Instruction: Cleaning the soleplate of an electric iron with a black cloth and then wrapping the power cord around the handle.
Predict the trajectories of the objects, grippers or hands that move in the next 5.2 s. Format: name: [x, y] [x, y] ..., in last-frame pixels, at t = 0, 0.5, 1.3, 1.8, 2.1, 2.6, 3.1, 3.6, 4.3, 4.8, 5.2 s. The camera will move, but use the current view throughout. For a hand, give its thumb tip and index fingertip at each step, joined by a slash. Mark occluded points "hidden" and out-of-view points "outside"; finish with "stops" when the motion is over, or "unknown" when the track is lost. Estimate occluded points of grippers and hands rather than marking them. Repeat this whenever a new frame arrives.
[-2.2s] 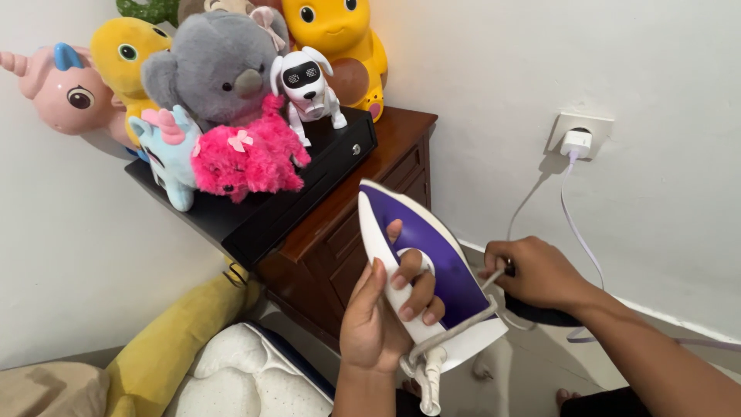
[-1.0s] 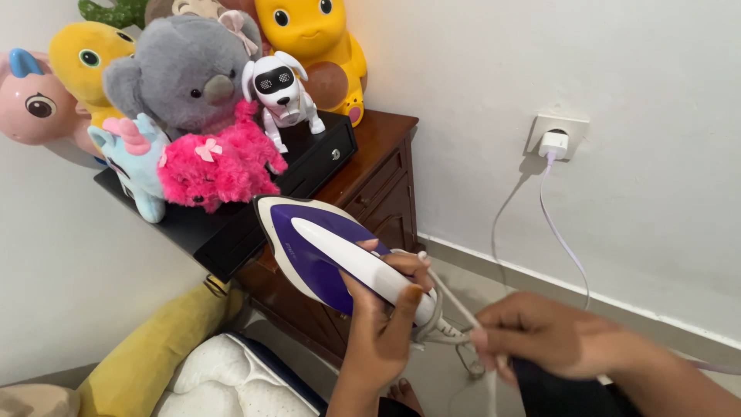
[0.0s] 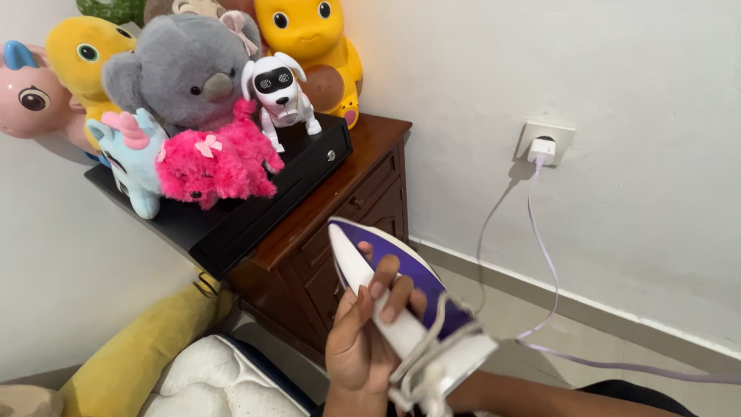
purple and white electric iron: [405, 307] [397, 289] [343, 278] [322, 298] [327, 299] [385, 315] [359, 300] [361, 294] [390, 303] [396, 325] [382, 383]
black cloth: [499, 324] [486, 303] [526, 354] [467, 399] [461, 406] [453, 415] [479, 298] [495, 289] [542, 350] [519, 355] outside
white iron power cord with plug: [426, 347] [447, 335] [456, 286] [441, 329] [423, 330] [419, 342] [416, 321] [419, 316] [501, 305] [502, 270] [408, 345]
left hand: [361, 283]/[362, 247] [377, 297]/[394, 242] [409, 266]/[382, 247] [391, 280]/[358, 242] [334, 273]/[339, 242] [275, 284]/[348, 258] [256, 287]/[327, 245] [294, 275]/[339, 245] [424, 292]/[401, 255] [401, 288]/[403, 263] [378, 328]/[400, 328]
right hand: [411, 406]/[414, 416] [450, 258]/[449, 258] [452, 295]/[478, 298] [431, 368]/[445, 283] outside/[402, 383] outside/[387, 402] [454, 255]/[447, 248] [490, 237]/[464, 219] [480, 274]/[464, 288] [475, 309]/[461, 309] [414, 390]/[417, 396]

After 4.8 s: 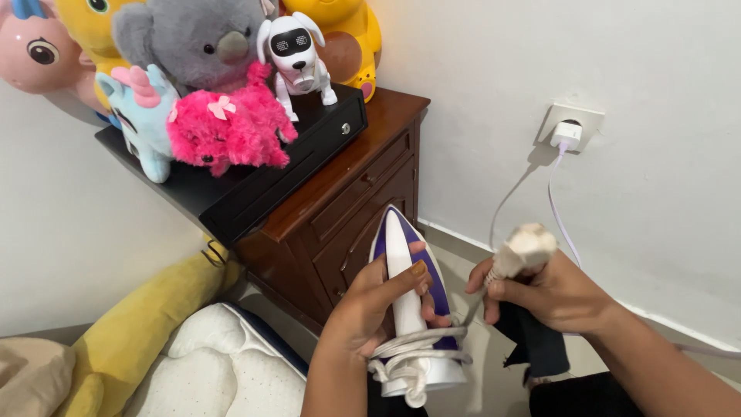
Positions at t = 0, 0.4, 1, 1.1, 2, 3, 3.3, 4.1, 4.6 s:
purple and white electric iron: [410, 301] [392, 356] [400, 386] [400, 385] [404, 416] outside outside outside outside
black cloth: [533, 339] [491, 411] outside outside hidden hidden hidden hidden outside
white iron power cord with plug: [521, 255] [422, 321] [370, 381] [366, 383] outside outside outside outside outside
left hand: [419, 264]/[420, 241] [392, 303]/[414, 304] [367, 376]/[390, 369] [358, 379]/[384, 384] outside outside outside outside outside
right hand: [490, 291]/[475, 291] [426, 365]/[428, 371] outside/[403, 407] outside/[398, 405] outside outside outside outside outside

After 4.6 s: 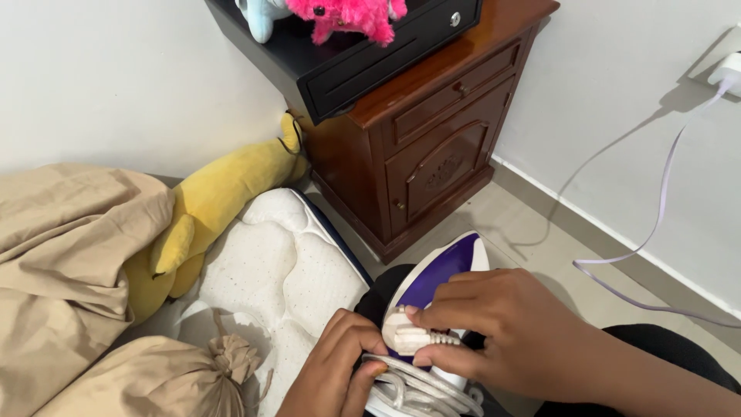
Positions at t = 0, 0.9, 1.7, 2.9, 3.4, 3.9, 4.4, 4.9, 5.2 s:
purple and white electric iron: [434, 324] [425, 324] [425, 315] [428, 310] [426, 309] [420, 314] [419, 312] [427, 317] [426, 318]
black cloth: [472, 341] [465, 325] hidden hidden hidden hidden hidden hidden hidden
white iron power cord with plug: [408, 332] [401, 284] [386, 324] [394, 322] [390, 340] [378, 360] [380, 389] [389, 392] [397, 388]
left hand: [395, 371]/[384, 360] [405, 376]/[402, 349] [415, 368]/[401, 351] [358, 351]/[356, 316] [384, 353]/[390, 310] [376, 344]/[397, 342] [381, 347]/[389, 366] [383, 364]/[407, 368] [381, 353]/[402, 362]
right hand: [422, 362]/[415, 319] [405, 324]/[414, 288] [408, 360]/[412, 315] [405, 356]/[413, 329] [418, 364]/[407, 325] [417, 378]/[394, 354] [420, 401]/[394, 390] [414, 406]/[403, 368] [432, 415]/[410, 371]

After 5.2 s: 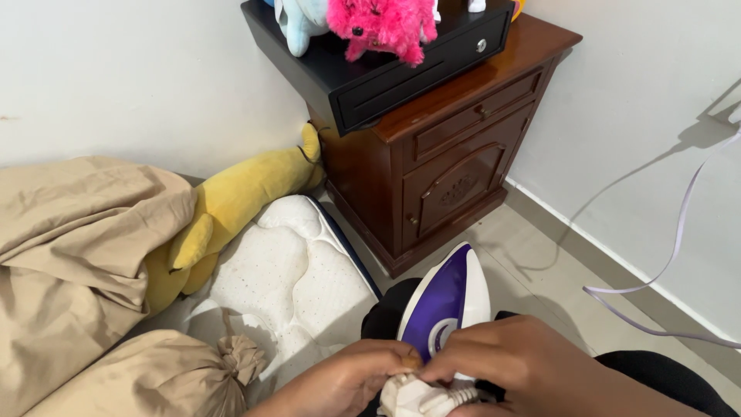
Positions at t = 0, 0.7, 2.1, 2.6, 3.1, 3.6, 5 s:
purple and white electric iron: [446, 330] [430, 336] [402, 314] [401, 309] [398, 307] [388, 314] [393, 315]
black cloth: hidden hidden [473, 328] [480, 345] [471, 361] [460, 359] [467, 365]
white iron power cord with plug: [415, 397] [468, 282] [405, 355] [428, 375] [420, 380] [413, 378] [402, 382]
left hand: [397, 362]/[417, 373] [422, 361]/[433, 372] [388, 344]/[402, 333] [409, 376]/[412, 360] [394, 368]/[385, 371] [375, 356]/[366, 347] [374, 377]/[372, 372]
right hand: outside/[431, 380] [479, 318]/[457, 297] [423, 365]/[411, 338] [447, 394]/[433, 341] [438, 397]/[434, 353] [427, 399]/[415, 354] [438, 398]/[428, 360]

